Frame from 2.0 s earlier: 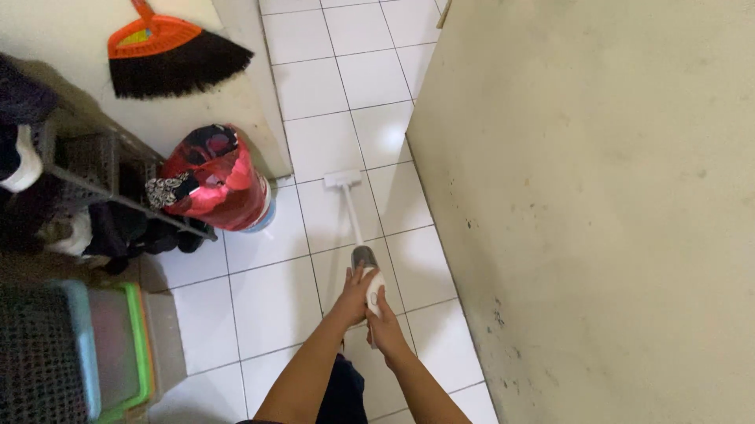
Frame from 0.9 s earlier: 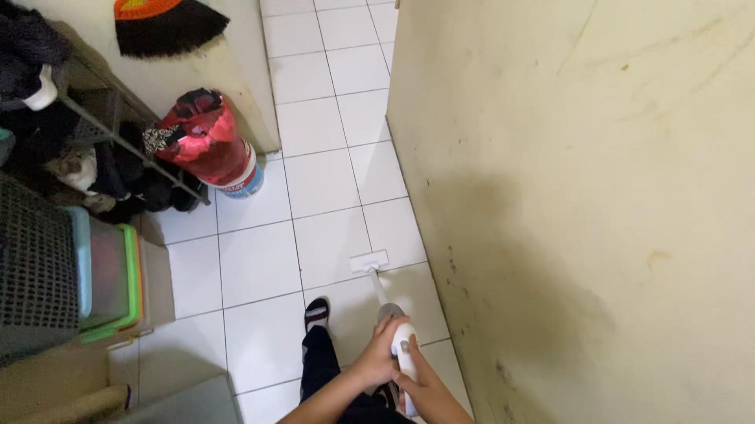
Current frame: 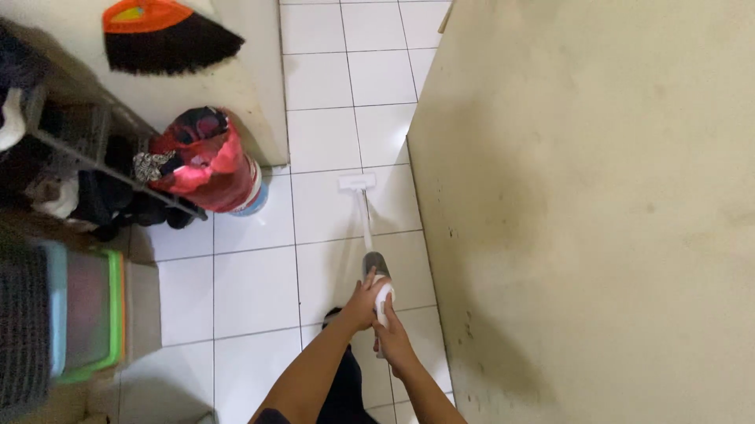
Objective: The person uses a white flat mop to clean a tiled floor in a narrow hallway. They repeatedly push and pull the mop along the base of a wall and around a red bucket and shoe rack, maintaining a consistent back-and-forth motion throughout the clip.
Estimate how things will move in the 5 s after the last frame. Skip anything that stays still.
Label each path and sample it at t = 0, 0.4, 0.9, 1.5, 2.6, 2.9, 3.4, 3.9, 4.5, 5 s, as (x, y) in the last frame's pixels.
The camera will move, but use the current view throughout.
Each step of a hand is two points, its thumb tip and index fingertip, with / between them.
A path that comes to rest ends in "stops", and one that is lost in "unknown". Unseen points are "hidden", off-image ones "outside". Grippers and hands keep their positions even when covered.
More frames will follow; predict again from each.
white flat mop with gray canister: (374, 260) (370, 234) (401, 337) (430, 394) (389, 240) (409, 300) (455, 416) (420, 344) (382, 243) (399, 283)
left hand: (379, 313)/(389, 278) (374, 287)/(385, 252) (409, 399)/(419, 349) outside/(450, 398) (389, 290)/(401, 255) (416, 350)/(426, 311) outside/(478, 406) (434, 397)/(439, 358) (382, 297)/(396, 260) (403, 335)/(415, 295)
right hand: (375, 323)/(385, 294) (370, 287)/(381, 265) (407, 422)/(420, 372) outside (386, 301)/(399, 269) (418, 372)/(425, 330) outside (430, 414)/(435, 376) (386, 298)/(394, 277) (406, 340)/(414, 314)

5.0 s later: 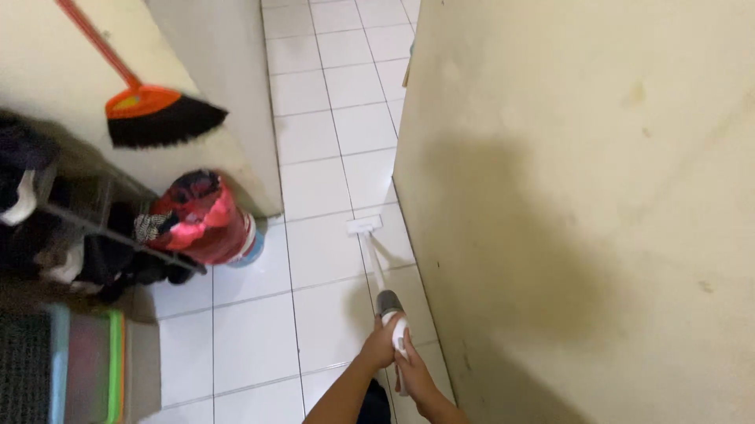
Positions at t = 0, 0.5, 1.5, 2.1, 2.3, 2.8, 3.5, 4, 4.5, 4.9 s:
white flat mop with gray canister: (388, 300) (435, 413) (392, 331) (369, 220) (372, 200) (384, 215) (419, 339) (389, 280) (380, 217) (402, 263)
left hand: (397, 351)/(405, 311) outside/(455, 418) (403, 376)/(409, 338) (375, 260)/(380, 229) (378, 243)/(384, 214) (399, 256)/(397, 226) (437, 391)/(434, 341) (400, 329)/(400, 287) (391, 253)/(394, 224) (416, 310)/(415, 269)
right hand: (396, 351)/(404, 328) outside (394, 384)/(402, 347) (370, 250)/(377, 233) (375, 224)/(383, 210) (393, 244)/(400, 230) (437, 401)/(446, 362) (399, 328)/(408, 299) (390, 250)/(404, 237) (417, 309)/(427, 286)

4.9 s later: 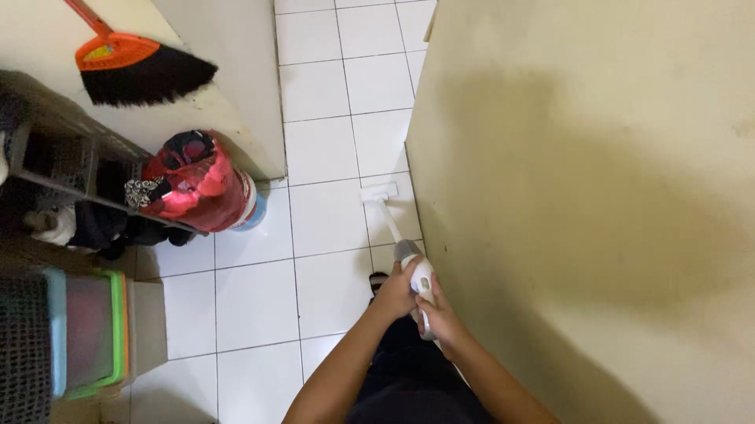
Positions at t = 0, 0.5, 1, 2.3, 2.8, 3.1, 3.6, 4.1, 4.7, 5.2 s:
white flat mop with gray canister: (407, 249) (429, 320) (411, 236) (411, 325) (396, 255) (380, 204) (383, 237) (392, 369) (390, 360) (375, 232)
left hand: (418, 297)/(420, 256) (444, 366)/(444, 322) (425, 277)/(423, 243) (424, 367)/(429, 324) (403, 300)/(411, 260) (386, 245)/(392, 208) (389, 278)/(390, 242) (400, 416)/(406, 374) (400, 406)/(403, 364) (382, 280)/(389, 241)
right hand: (419, 300)/(432, 275) (446, 378)/(460, 350) (415, 284)/(428, 259) (420, 389)/(432, 347) (403, 302)/(413, 272) (385, 239)/(399, 218) (386, 280)/(398, 254) outside/(411, 386) (394, 420)/(408, 372) (379, 275)/(393, 251)

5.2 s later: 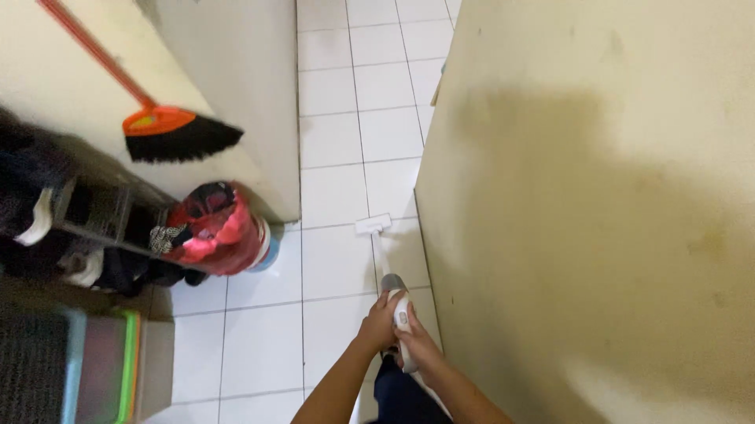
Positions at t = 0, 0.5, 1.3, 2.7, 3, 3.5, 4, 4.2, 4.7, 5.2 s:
white flat mop with gray canister: (392, 283) (392, 279) outside (387, 359) outside outside outside outside outside outside
left hand: (397, 331)/(405, 291) (402, 328)/(405, 290) outside (391, 418)/(401, 371) outside outside outside outside outside outside
right hand: (396, 329)/(409, 302) (398, 325)/(411, 305) outside (389, 422)/(406, 384) outside outside outside outside outside outside

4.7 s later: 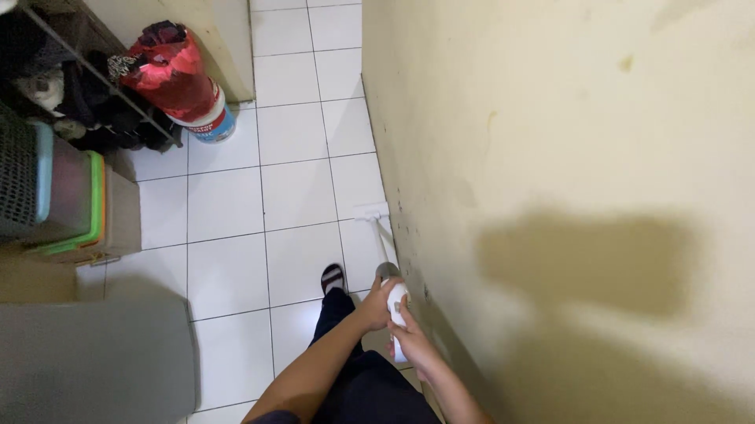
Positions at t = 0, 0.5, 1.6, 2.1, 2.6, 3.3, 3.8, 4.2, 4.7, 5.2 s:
white flat mop with gray canister: (387, 271) (374, 191) (393, 290) (371, 257) (344, 188) (349, 241) (352, 262) (331, 209) (319, 168) (324, 219)
left hand: (401, 314)/(405, 278) (384, 237)/(390, 206) (400, 339)/(417, 306) (386, 304)/(394, 275) (350, 237)/(364, 210) (361, 280)/(373, 256) (363, 303)/(375, 276) (340, 254)/(354, 230) (326, 213)/(340, 193) (334, 266)/(345, 241)
right hand: (390, 324)/(401, 298) (380, 227)/(383, 220) (395, 346)/(413, 311) (371, 313)/(380, 279) (337, 224)/(348, 205) (348, 302)/(365, 263) (358, 316)/(372, 284) (332, 250)/(346, 230) (314, 196)/(329, 190) (325, 264)/(341, 248)

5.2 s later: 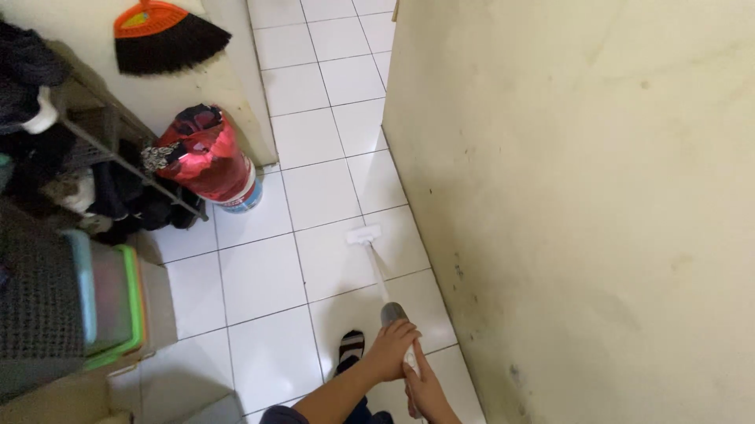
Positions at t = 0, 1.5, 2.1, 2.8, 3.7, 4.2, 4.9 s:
white flat mop with gray canister: (393, 312) (362, 269) (391, 349) (379, 358) (348, 283) (376, 389) (353, 365)
left hand: (412, 365)/(420, 335) (368, 312)/(384, 284) (410, 408)/(420, 366) (399, 407)/(408, 372) (360, 332)/(375, 305) outside/(415, 398) (369, 411)/(381, 379)
right hand: (405, 366)/(414, 341) (364, 311)/(376, 289) (404, 414)/(416, 375) outside/(404, 381) (350, 336)/(369, 309) outside/(411, 410) outside/(370, 387)

